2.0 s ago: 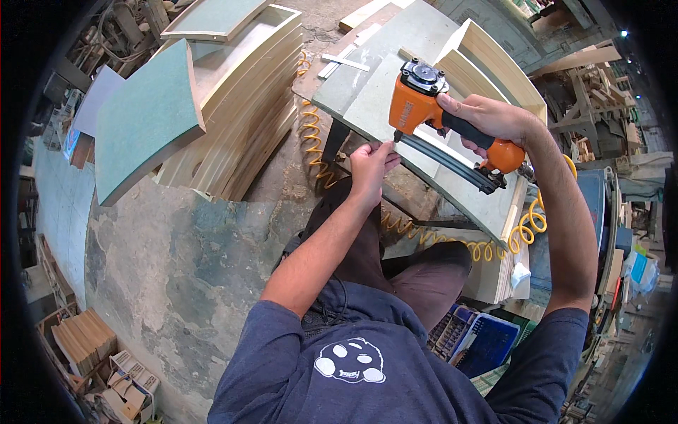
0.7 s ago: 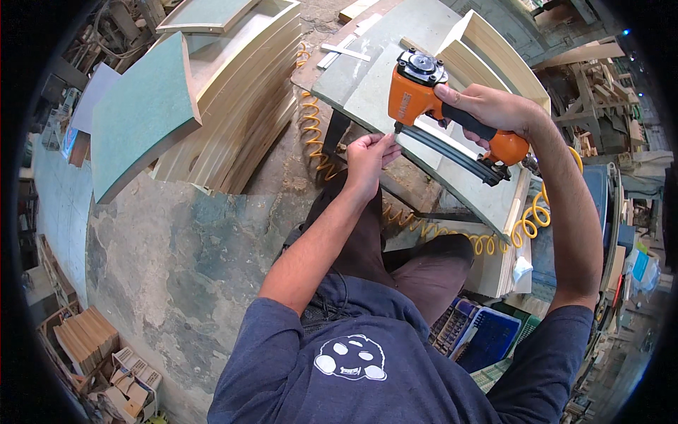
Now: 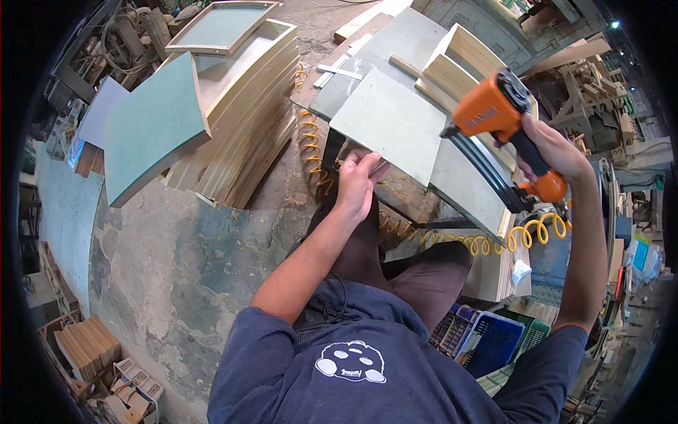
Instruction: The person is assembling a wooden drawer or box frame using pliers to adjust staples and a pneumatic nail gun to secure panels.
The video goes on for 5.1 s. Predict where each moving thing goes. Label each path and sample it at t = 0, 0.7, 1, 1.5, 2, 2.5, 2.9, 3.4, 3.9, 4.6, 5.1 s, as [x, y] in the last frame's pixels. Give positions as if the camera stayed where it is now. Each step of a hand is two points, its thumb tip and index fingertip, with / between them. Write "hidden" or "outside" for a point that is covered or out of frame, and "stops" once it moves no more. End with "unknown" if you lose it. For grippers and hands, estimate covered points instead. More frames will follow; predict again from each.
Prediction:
orange pneumatic nail gun: [506, 138] [508, 162] [476, 164] [483, 177] stops
gray-green panel with wooden frame: [389, 122] [397, 121] [414, 121] [442, 142] [418, 188] [419, 191] [419, 189] [414, 189] [413, 218] [317, 275] [347, 285]
left hand: [374, 153]/[371, 153] [396, 133]/[396, 123] [416, 129]/[415, 119] [447, 150]/[444, 143] [481, 197]/[481, 178] [481, 188]/[479, 177] [477, 188]/[474, 183] [481, 218]/[478, 216] [316, 143]/[333, 141] [349, 210]/[382, 220] [366, 248]/[375, 240]
right hand: [521, 112]/[505, 145] [505, 171]/[505, 169] [469, 182]/[485, 156] [474, 217]/[489, 163] [500, 219]/[489, 197] [490, 229]/[482, 208] [478, 237]/[474, 219] [484, 238]/[476, 219] [508, 238]/[485, 218] [414, 267]/[412, 265] [380, 269]/[385, 259]

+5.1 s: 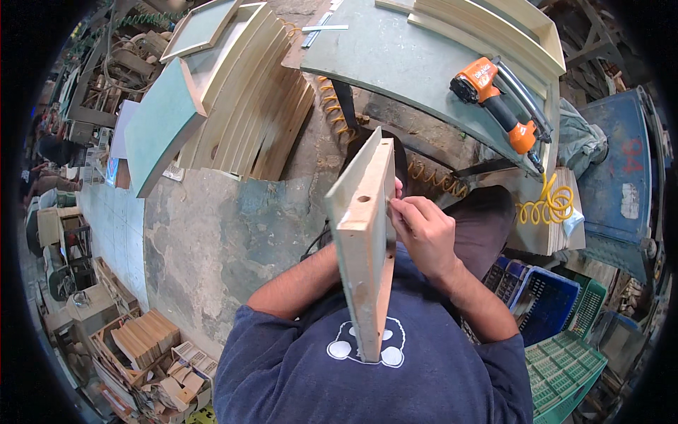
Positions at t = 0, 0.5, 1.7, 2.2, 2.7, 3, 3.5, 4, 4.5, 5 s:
gray-green panel with wooden frame: [366, 235] [381, 242] [326, 239] [312, 204] [350, 215] [372, 220] [354, 220] [358, 219] [373, 224] [364, 221]
yellow-handled pliers: hidden hidden hidden [658, 272] [633, 254] [610, 241] [555, 216] [417, 203] stops
left hand: [381, 194]/[394, 185] [393, 182]/[398, 200] [358, 187]/[366, 197] [315, 158]/[331, 166] [270, 253]/[286, 257] [389, 170]/[399, 183] [382, 168]/[396, 178] [379, 170]/[391, 176] [383, 176]/[389, 179] [379, 180]/[386, 178]
right hand: [396, 214]/[399, 202] [403, 220]/[406, 212] [420, 229]/[426, 225] [639, 270]/[642, 269] [664, 228]/[656, 232] [647, 289]/[639, 293] [544, 247]/[546, 224] [439, 228]/[434, 208] [434, 228]/[432, 212] [444, 226]/[440, 201]

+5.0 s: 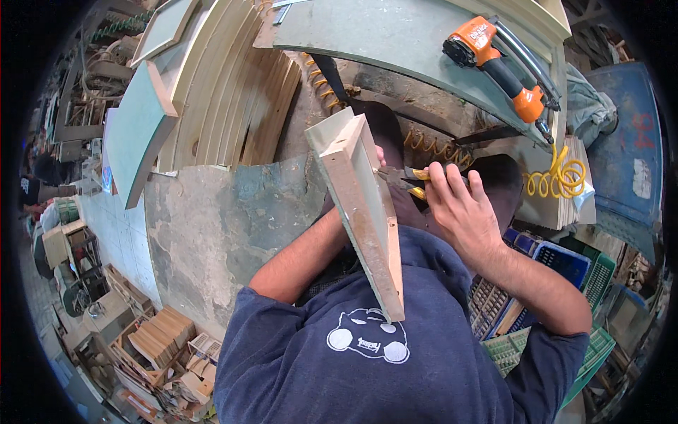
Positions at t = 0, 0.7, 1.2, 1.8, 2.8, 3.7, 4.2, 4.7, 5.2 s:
gray-green panel with wooden frame: [360, 201] [355, 207] [370, 208] [349, 210] [365, 207] [342, 214] [353, 212] [357, 212] [307, 205]
yellow-handled pliers: [413, 181] [416, 183] [415, 180] [416, 181] [402, 182] [411, 184] [404, 183] [406, 187] [454, 187]
left hand: [373, 156]/[381, 154] [368, 148]/[382, 155] [369, 156]/[381, 158] [358, 150]/[375, 155] [353, 160]/[376, 160] [347, 159]/[370, 160] [363, 166]/[373, 166] [368, 167]/[378, 168] [367, 139]/[385, 150]
right hand: [445, 205]/[441, 178] [448, 204]/[444, 179] [447, 210]/[445, 181] [445, 210]/[444, 180] [437, 210]/[436, 179] [441, 210]/[440, 177] [437, 212]/[437, 180] [441, 213]/[441, 188] [479, 215]/[482, 201]

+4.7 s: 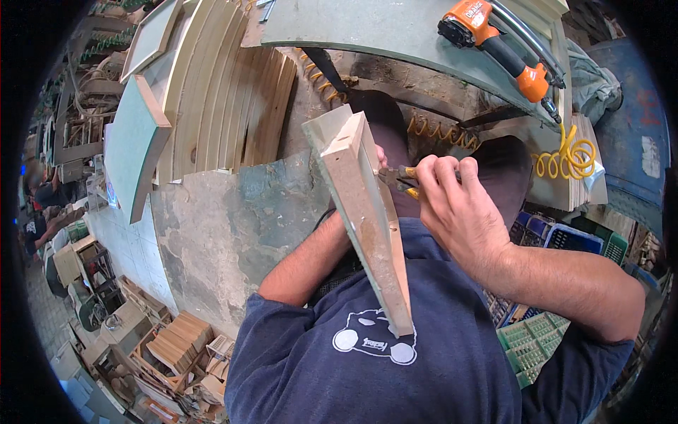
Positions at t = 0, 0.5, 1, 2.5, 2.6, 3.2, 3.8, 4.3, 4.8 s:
gray-green panel with wooden frame: [362, 207] [310, 204] [290, 217] [370, 221] [379, 221] [337, 223] [386, 136] [316, 124] [283, 141]
yellow-handled pliers: [409, 179] [460, 175] [498, 196] [512, 230] [512, 230] [512, 230] [512, 230] hidden hidden
left hand: [369, 159]/[380, 160] [365, 131]/[386, 141] [349, 148]/[373, 157] [388, 159]/[406, 149] [394, 153]/[412, 143] [402, 113]/[430, 113] [252, 175]/[284, 171] [301, 171]/[349, 147] [359, 193]/[380, 156]
right hand: [448, 203]/[447, 176] [488, 202]/[491, 187] [522, 222]/[507, 199] [413, 186]/[422, 177] [411, 183]/[422, 177] [434, 220]/[434, 194] [419, 210]/[424, 201] [419, 173]/[419, 148] [418, 193]/[427, 143]

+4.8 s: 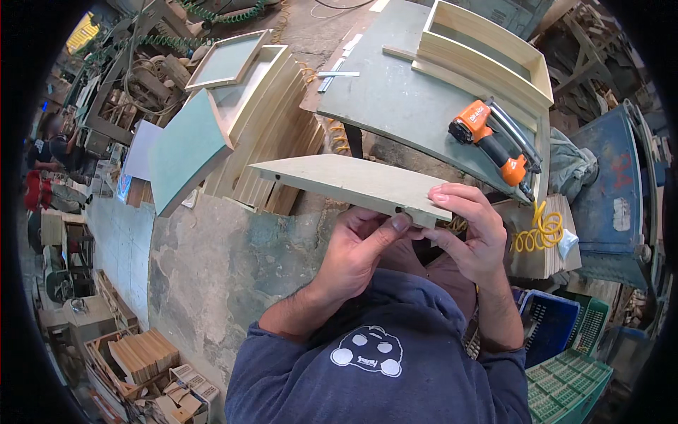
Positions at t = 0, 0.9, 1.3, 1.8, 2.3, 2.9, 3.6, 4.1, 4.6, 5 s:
orange pneumatic nail gun: [494, 142] [494, 142] [494, 142] [494, 142] [494, 142] [494, 142] [494, 142] [494, 142] [506, 146] [599, 203]
gray-green panel with wooden frame: [355, 185] [354, 172] [352, 172] [358, 159] [400, 133] [410, 138] [405, 146] [385, 127] [397, 122] [415, 120]
left hand: [396, 223]/[410, 205] [400, 215]/[409, 196] [407, 217]/[413, 195] [398, 206]/[406, 182] [385, 185]/[381, 165] [390, 198]/[386, 169] [386, 192]/[380, 164] [352, 169]/[354, 153] [375, 159]/[379, 149] [394, 151]/[379, 134]
right hand: [426, 234]/[436, 200] [425, 225]/[435, 200] [426, 224]/[434, 203] [421, 214]/[429, 196] [412, 204]/[410, 199] [431, 211]/[433, 207] [427, 210]/[429, 205] [485, 173]/[504, 153] [511, 179]/[518, 165] [595, 238]/[589, 227]

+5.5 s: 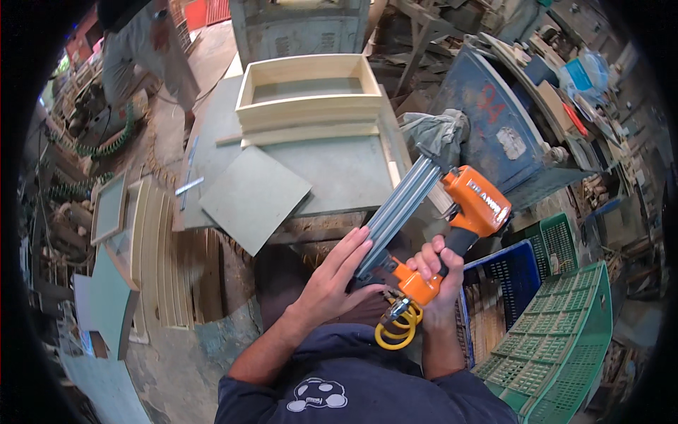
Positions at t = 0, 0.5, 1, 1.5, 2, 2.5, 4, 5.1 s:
orange pneumatic nail gun: [440, 228] [445, 231] [426, 235] [403, 242] [398, 239] [372, 168] [313, 152] [313, 152]
gray-green panel with wooden frame: [254, 198] [254, 198] [254, 198] [254, 198] [254, 198] [250, 198] [288, 224] [265, 266]
left hand: [380, 286]/[371, 241] [368, 283]/[338, 272] [366, 292]/[344, 283] [376, 288]/[376, 271] [371, 287]/[373, 256] [232, 229]/[231, 230] [211, 272]/[209, 259] [215, 296]/[217, 275]
right hand: [446, 250]/[440, 249] [439, 256]/[435, 259] [434, 256]/[430, 262] [433, 253]/[430, 259] [427, 245]/[425, 251] [385, 188]/[385, 179] [343, 132]/[311, 169] [309, 200]/[295, 186]

